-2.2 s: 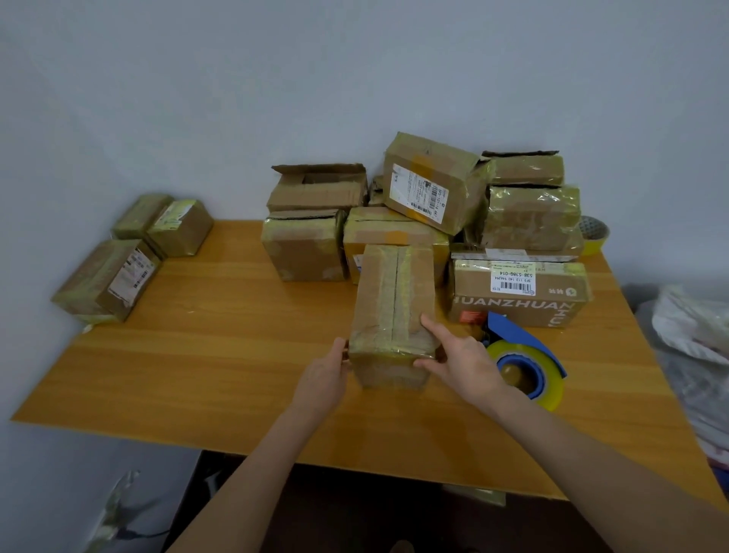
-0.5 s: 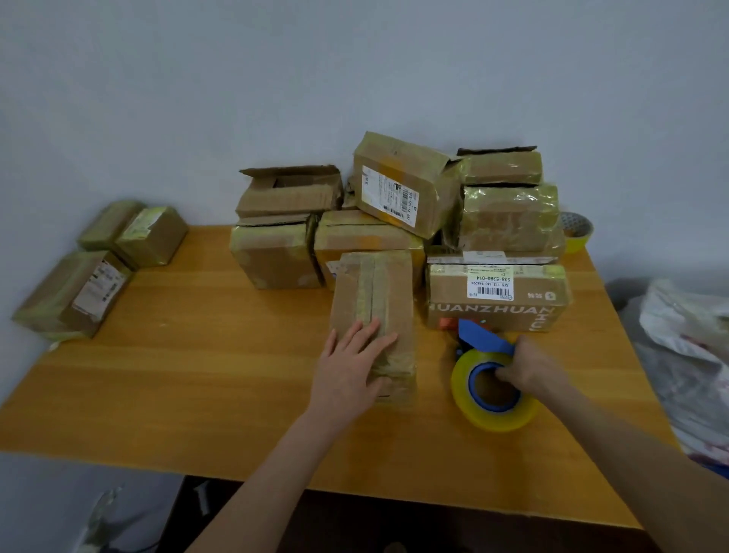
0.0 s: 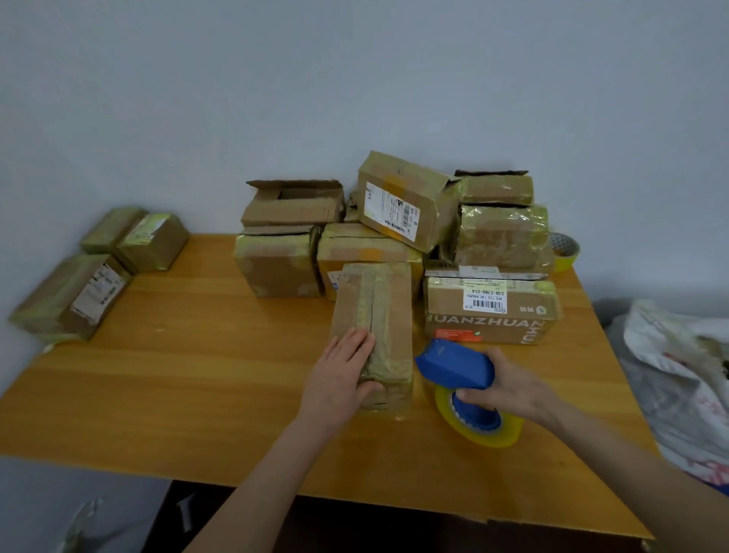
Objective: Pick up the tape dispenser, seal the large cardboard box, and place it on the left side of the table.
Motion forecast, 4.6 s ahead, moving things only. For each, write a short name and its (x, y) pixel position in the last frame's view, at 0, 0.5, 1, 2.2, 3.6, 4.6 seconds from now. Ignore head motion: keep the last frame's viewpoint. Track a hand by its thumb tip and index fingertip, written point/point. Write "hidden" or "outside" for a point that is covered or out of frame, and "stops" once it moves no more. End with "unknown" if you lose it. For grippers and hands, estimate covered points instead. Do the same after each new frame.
blue tape dispenser with yellow roll: (473, 393) (491, 347) (433, 359) (472, 395) (501, 418) (477, 397)
left hand: (383, 381)/(373, 326) (384, 311)/(363, 291) (356, 327)/(362, 334) (312, 361)/(313, 374) (378, 402)/(390, 363) (399, 396)/(397, 355)
right hand: (456, 396)/(471, 360) (497, 365)/(489, 320) (436, 375)/(422, 315) (486, 414)/(461, 363) (506, 443)/(480, 385) (468, 377)/(471, 369)

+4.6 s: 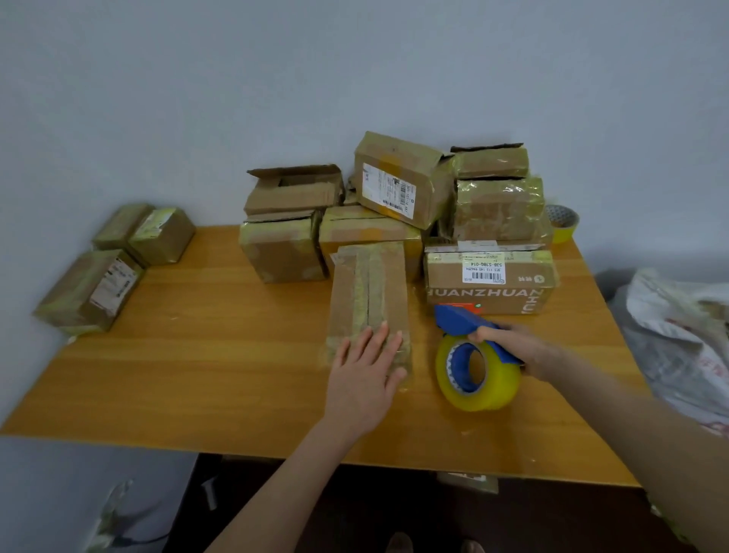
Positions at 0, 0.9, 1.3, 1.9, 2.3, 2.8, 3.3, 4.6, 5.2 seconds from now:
large taped cardboard box: (370, 310) (367, 312) (366, 315) (369, 310) (370, 309) (372, 310) (372, 311) (179, 277) (139, 280)
blue tape dispenser with yellow roll: (476, 360) (490, 355) stops
left hand: (401, 363)/(398, 325) (349, 337)/(325, 315) (329, 344)/(320, 340) (350, 354)/(323, 342) (361, 347)/(335, 310) (348, 348)/(329, 312) (342, 321)/(328, 320) (113, 286)/(117, 290) (68, 284)/(68, 283)
right hand: (467, 345)/(471, 338) (380, 339)/(410, 303) (394, 338)/(415, 311) (392, 346)/(414, 317) (381, 341)/(397, 304) (391, 346)/(397, 307) (382, 329)/(406, 293) (152, 301)/(191, 280) (90, 292)/(131, 278)

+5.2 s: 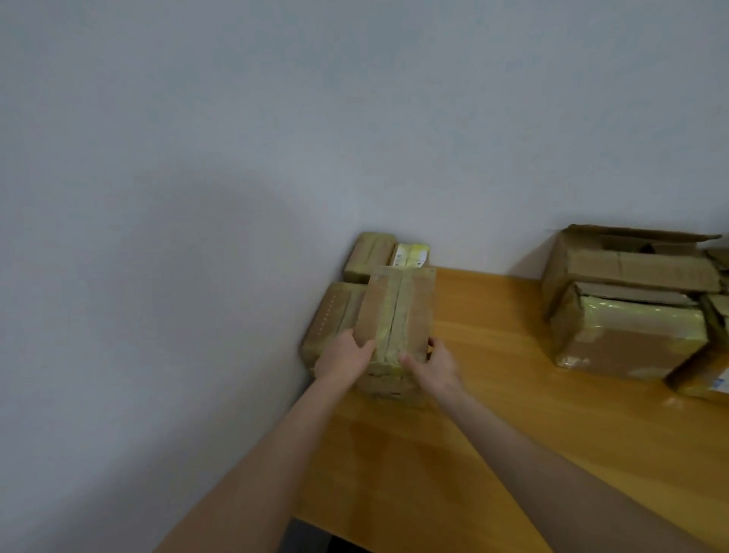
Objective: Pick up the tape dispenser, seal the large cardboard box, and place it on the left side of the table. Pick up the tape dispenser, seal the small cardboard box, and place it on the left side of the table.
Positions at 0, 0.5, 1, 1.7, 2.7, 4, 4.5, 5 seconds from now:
left hand: (373, 337)/(357, 329) (469, 322)/(456, 294) outside outside outside outside outside outside
right hand: (397, 353)/(425, 338) (495, 337)/(510, 313) outside outside outside outside outside outside

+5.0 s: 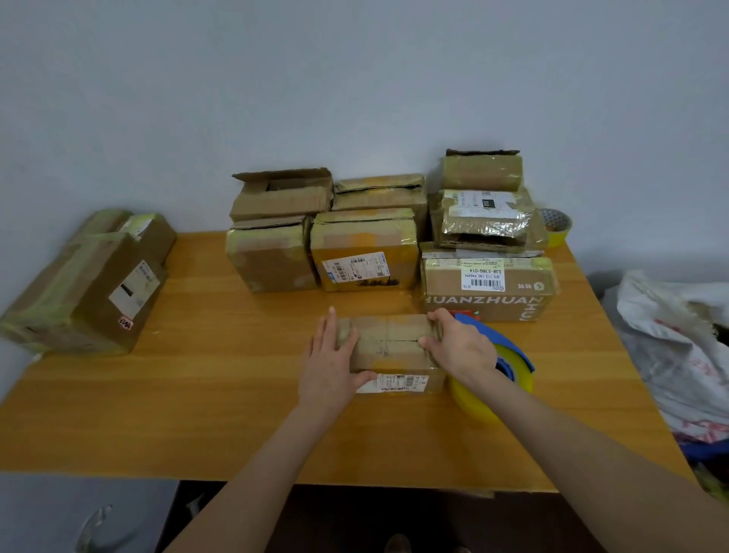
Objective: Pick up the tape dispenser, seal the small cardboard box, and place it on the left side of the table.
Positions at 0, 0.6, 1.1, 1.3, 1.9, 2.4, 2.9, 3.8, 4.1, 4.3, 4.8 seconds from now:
blue tape dispenser with yellow roll: (497, 367) (488, 370) (484, 365) (491, 368) (485, 310) (429, 320) (423, 317) (422, 318) (420, 319) (422, 317) (425, 313)
small cardboard box with white label: (387, 353) (393, 353) (391, 352) (392, 354) (393, 357) (394, 363) (393, 370) stops
left hand: (377, 370)/(355, 324) (390, 371)/(385, 323) (385, 372)/(382, 326) (386, 374)/(383, 327) (382, 374)/(381, 329) (367, 375)/(365, 339) (350, 310)/(353, 324) (379, 322)/(379, 322) stops
right hand: (421, 331)/(432, 313) (487, 359)/(511, 335) (490, 358)/(509, 339) (486, 362)/(495, 328) (469, 304)/(481, 282) (427, 331)/(420, 296) (430, 333)/(413, 293) (429, 334)/(412, 294) (428, 333)/(410, 293) (429, 330)/(413, 292) (429, 322)/(415, 288)

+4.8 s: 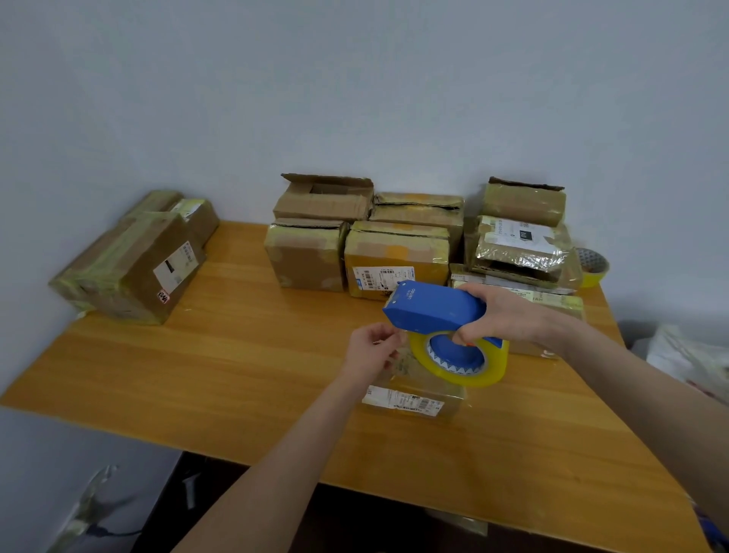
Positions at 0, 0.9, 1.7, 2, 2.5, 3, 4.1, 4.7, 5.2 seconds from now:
blue tape dispenser with yellow roll: (449, 332) (443, 335) (449, 342) (442, 344) (441, 342) (479, 347) (516, 381) (513, 390) (512, 406)
small cardboard box with white label: (410, 383) (410, 383) (410, 383) (410, 383) (413, 380) (408, 375) (407, 371) (401, 371) (400, 370)
left hand: (404, 336)/(404, 337) (390, 333)/(394, 331) (331, 332)/(333, 338) (346, 350)/(345, 357) (384, 369)/(384, 337) (377, 372)/(375, 337) (395, 382)/(399, 336) (432, 401)/(435, 343) (430, 406)/(448, 354)
right hand: (452, 341)/(443, 306) (448, 348)/(434, 310) (443, 347)/(426, 303) (429, 346)/(415, 302) (416, 346)/(416, 298) (467, 353)/(448, 311) (515, 394)/(495, 346) (518, 414)/(501, 360) (510, 421)/(501, 385)

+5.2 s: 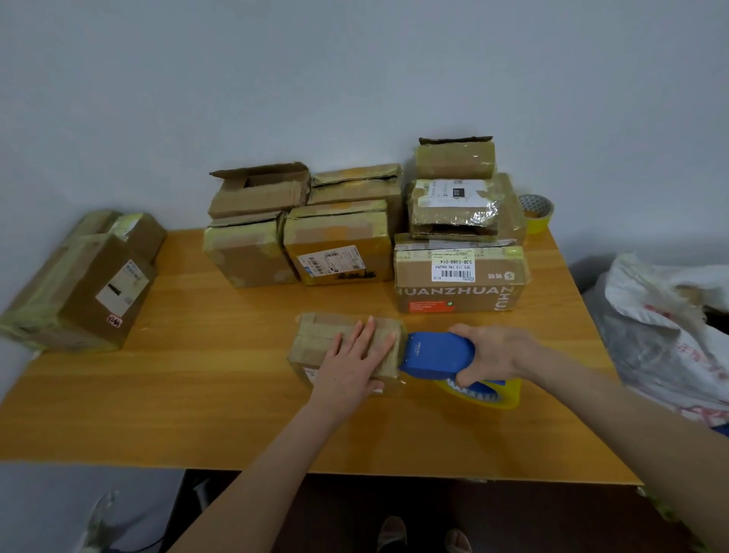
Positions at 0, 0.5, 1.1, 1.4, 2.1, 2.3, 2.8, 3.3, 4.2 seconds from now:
blue tape dispenser with yellow roll: (459, 366) (465, 366) (467, 348) (446, 354) (428, 335) (427, 327) (429, 312) (399, 316) (420, 344)
small cardboard box with white label: (346, 352) (345, 351) (342, 361) (334, 368) (359, 333) (354, 327) (348, 325) (340, 328) (340, 328)
left hand: (384, 380)/(392, 328) (387, 383)/(391, 329) (392, 369)/(384, 327) (382, 386)/(365, 336) (365, 366)/(352, 320) (355, 371)/(354, 321) (350, 360)/(342, 314) (345, 317)/(347, 318) (285, 350)/(293, 361)
right hand: (458, 381)/(449, 347) (447, 366)/(450, 342) (455, 339)/(464, 324) (435, 344)/(446, 332) (418, 329)/(427, 310) (419, 330)/(425, 303) (436, 328)/(422, 285) (412, 339)/(393, 291) (426, 356)/(402, 311)

